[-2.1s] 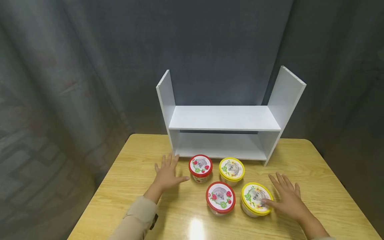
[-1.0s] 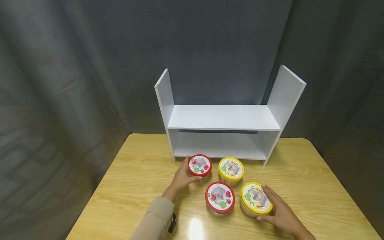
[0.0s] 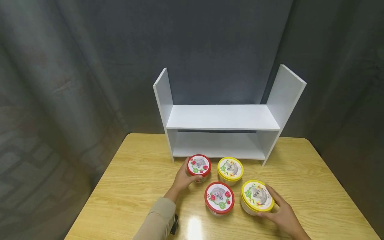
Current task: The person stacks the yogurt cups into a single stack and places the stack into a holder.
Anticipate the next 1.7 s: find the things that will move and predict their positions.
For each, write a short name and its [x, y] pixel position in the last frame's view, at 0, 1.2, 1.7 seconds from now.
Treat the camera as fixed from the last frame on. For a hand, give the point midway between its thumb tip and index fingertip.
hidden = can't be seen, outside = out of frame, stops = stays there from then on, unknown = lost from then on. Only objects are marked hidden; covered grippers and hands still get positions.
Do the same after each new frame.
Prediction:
yellow-lidded yogurt cup: [257, 198] [239, 170] [223, 160]
right hand: [266, 201] [248, 172] [231, 160]

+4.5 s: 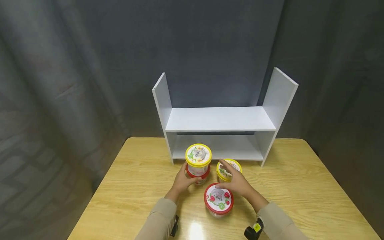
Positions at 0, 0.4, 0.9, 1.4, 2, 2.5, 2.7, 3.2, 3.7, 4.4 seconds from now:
red-lidded yogurt cup: [218, 201] [218, 201] [218, 201] [219, 200] [218, 201] [219, 201] [219, 201] [220, 195] [222, 182] [222, 157]
right hand: [220, 174] [222, 186] [223, 195] [224, 198] [226, 201] [226, 202] [226, 202] [227, 196] [230, 182] [231, 156]

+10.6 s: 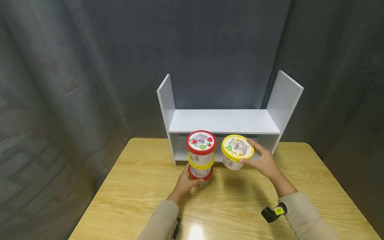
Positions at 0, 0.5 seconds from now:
yellow-lidded yogurt cup: [236, 151] [236, 133]
right hand: [247, 151] [246, 130]

